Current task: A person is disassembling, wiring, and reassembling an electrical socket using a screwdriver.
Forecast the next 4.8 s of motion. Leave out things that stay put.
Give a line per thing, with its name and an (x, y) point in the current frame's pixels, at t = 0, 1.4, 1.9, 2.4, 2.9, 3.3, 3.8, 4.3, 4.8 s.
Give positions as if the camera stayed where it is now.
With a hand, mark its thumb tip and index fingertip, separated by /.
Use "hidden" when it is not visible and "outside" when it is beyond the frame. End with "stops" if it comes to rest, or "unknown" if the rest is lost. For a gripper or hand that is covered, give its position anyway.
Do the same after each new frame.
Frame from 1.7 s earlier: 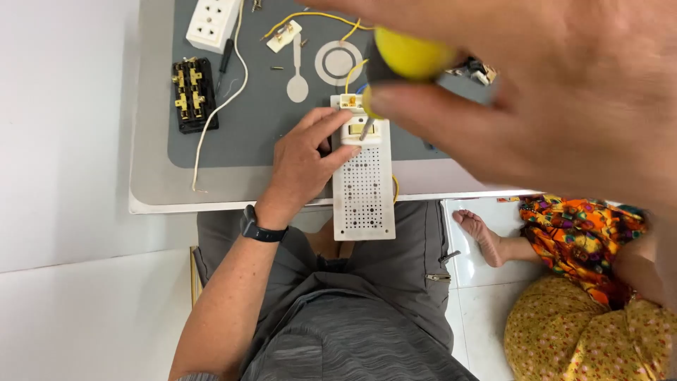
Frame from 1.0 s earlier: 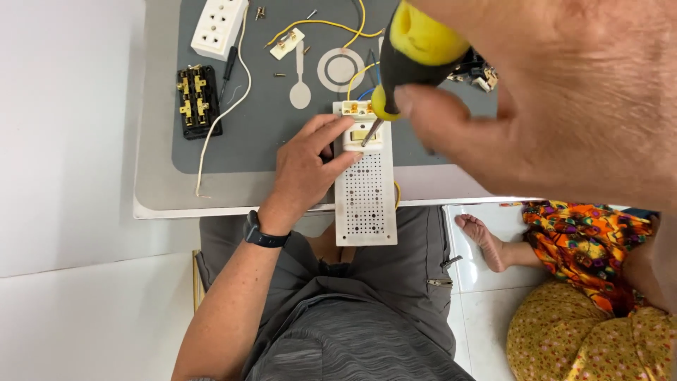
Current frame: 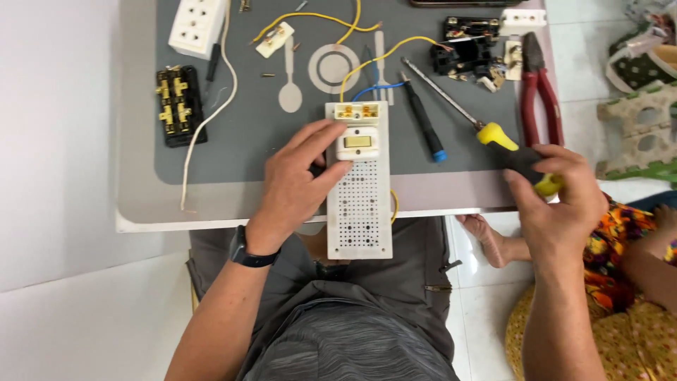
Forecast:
large yellow and black screwdriver: (497, 141) (400, 62) stops
small black screwdriver with blue cap: (424, 120) (381, 137) (349, 135) (351, 132) (353, 130) (354, 128) (362, 125) (352, 144) (354, 141)
right hand: (515, 167)/(536, 171) (418, 115)/(413, 118) (356, 109)/(361, 97) (345, 117)/(322, 114) (371, 121)/(365, 119) (366, 120)/(384, 89) (376, 115)/(396, 96) (382, 116)/(396, 116) (353, 129)/(399, 102)

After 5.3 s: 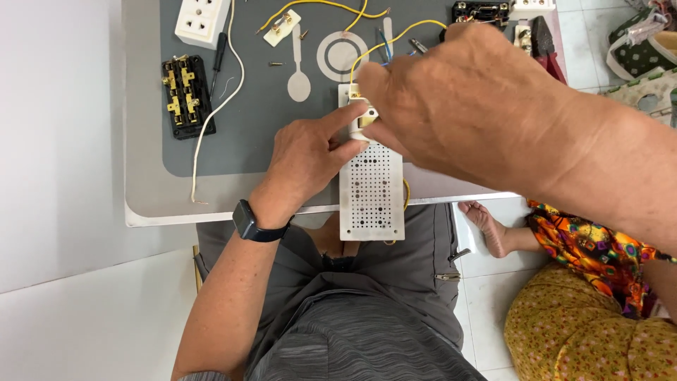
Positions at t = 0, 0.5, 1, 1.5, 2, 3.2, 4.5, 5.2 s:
small black screwdriver with blue cap: (377, 124) (378, 123) (380, 119) (382, 116) (383, 112) (425, 88) (380, 93) (383, 78)
right hand: (389, 112)/(408, 104) (391, 109)/(409, 98) (370, 109)/(417, 102) (368, 107)/(414, 97) (382, 109)/(421, 105) (435, 85)/(438, 73) (381, 83)/(403, 50) (363, 83)/(412, 51)

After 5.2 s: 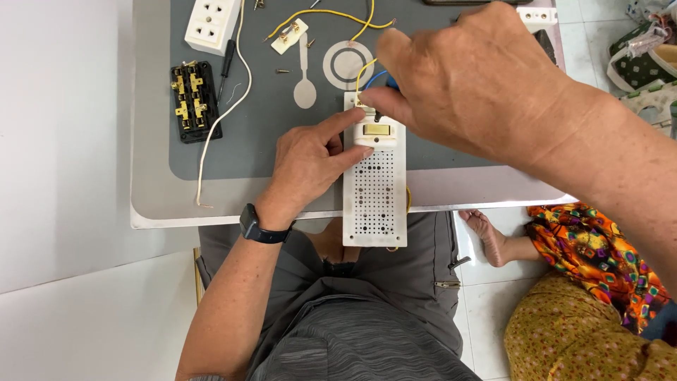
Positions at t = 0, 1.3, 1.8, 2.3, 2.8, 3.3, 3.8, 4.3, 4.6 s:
small black screwdriver with blue cap: (388, 89) (387, 109) (389, 97) (392, 96) (396, 94) (449, 123) (440, 115) stops
white perforated board with switch: (374, 169) (377, 168) (376, 169) (378, 169) (379, 169) (380, 168) (378, 165) (373, 151) (362, 147)
yellow wire lead: (409, 198) (409, 198) (409, 198) (409, 198) (409, 198) (409, 198) (409, 198) (398, 195) (364, 201)
left hand: (365, 149)/(362, 116) (363, 148)/(363, 114) (363, 149)/(362, 115) (365, 149)/(362, 112) (366, 149)/(365, 113) (366, 148)/(368, 111) (416, 194)/(364, 123) (396, 183)/(361, 112) (364, 177)/(328, 108)
right hand: (368, 93)/(417, 63) (382, 99)/(424, 71) (378, 89)/(417, 53) (385, 90)/(408, 52) (380, 93)/(409, 62) (460, 144)/(451, 135) (452, 168)/(448, 164) (421, 182)/(422, 172) (375, 186)/(368, 166)

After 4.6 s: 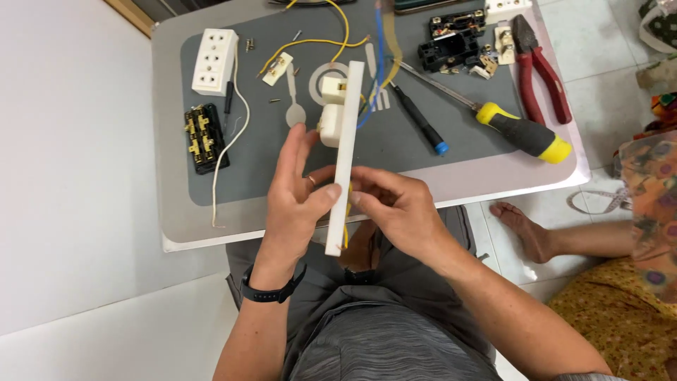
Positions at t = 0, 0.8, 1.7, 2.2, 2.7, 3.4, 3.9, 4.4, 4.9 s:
white perforated board with switch: (343, 157) (315, 153) (327, 130) (341, 158) (346, 161) (361, 164) stops
black socket base with brass contacts: (206, 138) (206, 138) (206, 138) (206, 138) (206, 138) (206, 138) (207, 131) (198, 123) (287, 134)
yellow wire lead: (349, 206) (348, 182) (383, 159) (396, 154) (384, 145) (411, 173) (411, 157) (413, 146) (392, 163)
left hand: (335, 184)/(300, 127) (291, 211)/(265, 129) (298, 185)/(285, 108) (328, 199)/(303, 130) (374, 196)/(332, 138) (187, 84)/(170, 64) (216, 132)/(178, 116) (209, 150)/(162, 102) (290, 161)/(236, 117)
right hand: (354, 191)/(348, 174) (352, 228)/(355, 180) (378, 160)/(377, 135) (400, 159)/(395, 145) (396, 156)/(386, 139) (398, 152)/(396, 145) (407, 147)/(399, 141) (399, 144)/(399, 135) (377, 169)/(380, 144)

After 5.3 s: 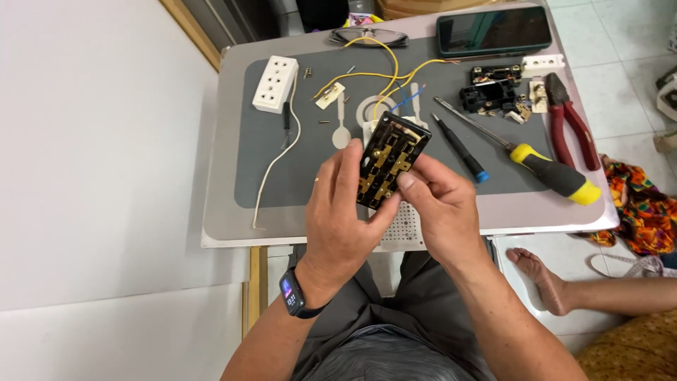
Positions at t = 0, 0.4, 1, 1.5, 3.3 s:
black socket base with brass contacts: (389, 162) (399, 165) (394, 165) (401, 170) (546, 191)
left hand: (391, 185)/(355, 145) (400, 190)/(367, 152) (408, 204)/(368, 153) (409, 215)/(376, 161) (234, 198)/(271, 188)
right hand: (403, 176)/(391, 154) (414, 180)/(406, 154) (414, 171)/(399, 153) (422, 173)/(404, 152) (546, 218)/(535, 204)

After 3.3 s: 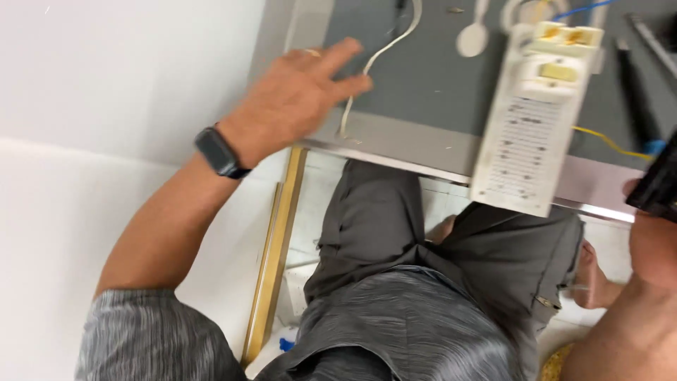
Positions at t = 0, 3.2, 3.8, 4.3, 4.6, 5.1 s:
black socket base with brass contacts: (658, 182) (538, 156) (538, 156) (538, 156) (538, 156) (563, 153)
white wire: (381, 51) hidden (421, 284) (401, 271) (379, 193) (407, 231)
right hand: (641, 212)/(633, 193) (430, 278)/(451, 290) (453, 288)/(474, 309) (536, 317)/(545, 338) (501, 208)/(625, 148) (545, 192)/(621, 155)

